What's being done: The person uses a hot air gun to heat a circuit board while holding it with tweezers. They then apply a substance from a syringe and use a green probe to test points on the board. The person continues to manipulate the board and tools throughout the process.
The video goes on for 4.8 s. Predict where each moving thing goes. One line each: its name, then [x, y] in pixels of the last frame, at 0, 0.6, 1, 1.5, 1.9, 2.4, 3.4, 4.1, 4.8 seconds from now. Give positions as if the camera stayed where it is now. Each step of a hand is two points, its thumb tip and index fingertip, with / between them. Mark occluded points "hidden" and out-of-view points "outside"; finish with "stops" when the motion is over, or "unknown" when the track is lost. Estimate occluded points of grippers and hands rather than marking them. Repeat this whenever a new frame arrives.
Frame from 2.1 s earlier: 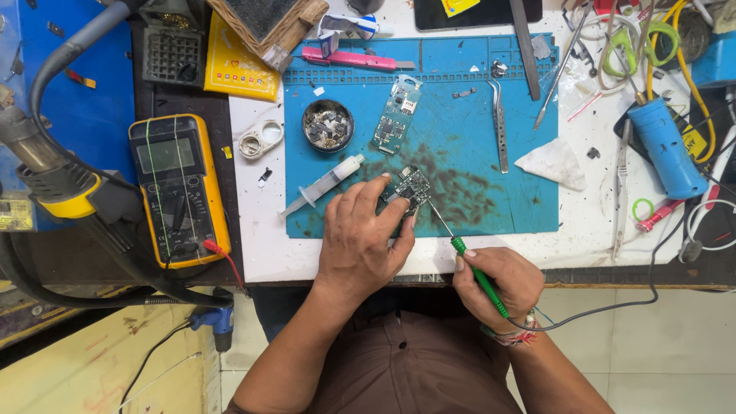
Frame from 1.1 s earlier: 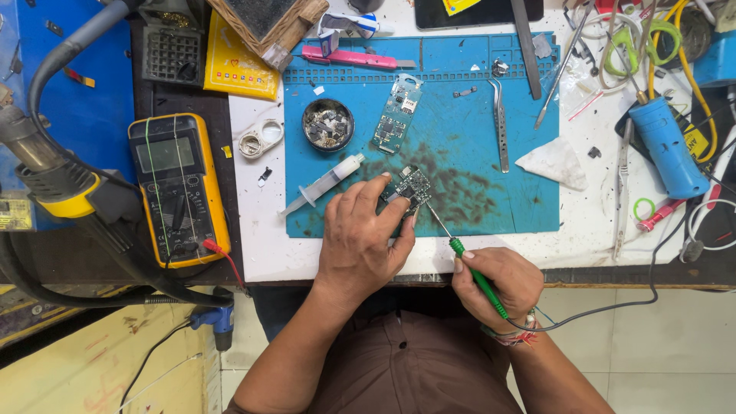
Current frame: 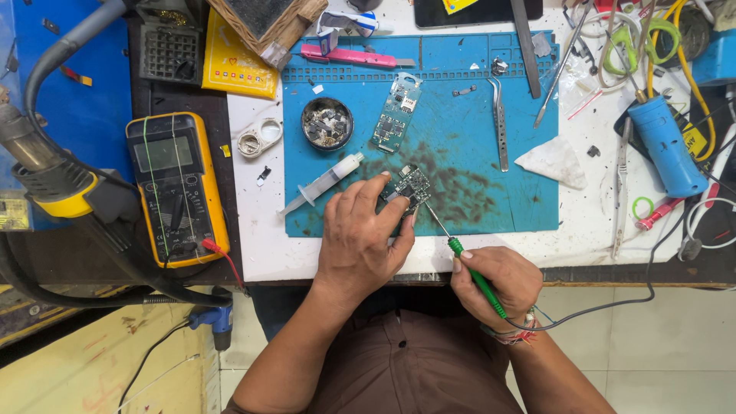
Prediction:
green-handled soldering iron: [474, 273] [476, 270] [476, 268] [476, 270] [476, 271] [474, 272] [483, 262] stops
right hand: [460, 257]/[467, 253] [462, 256]/[469, 250] [462, 255]/[469, 249] [462, 257]/[469, 251] [462, 256]/[469, 251] [460, 257]/[467, 251] [469, 250]/[479, 243] stops

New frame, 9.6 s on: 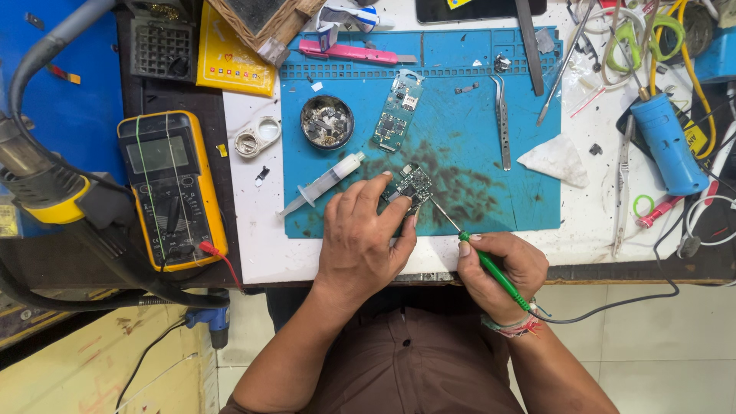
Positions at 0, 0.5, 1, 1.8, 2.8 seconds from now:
small dark circuit board: [411, 186] [417, 202] stops
left hand: [413, 221]/[404, 198] [422, 226]/[408, 192] [427, 230]/[408, 179] [424, 229]/[409, 197] [424, 230]/[409, 198]
right hand: [466, 242]/[475, 239] [477, 238]/[489, 234] [467, 238]/[477, 232] stops

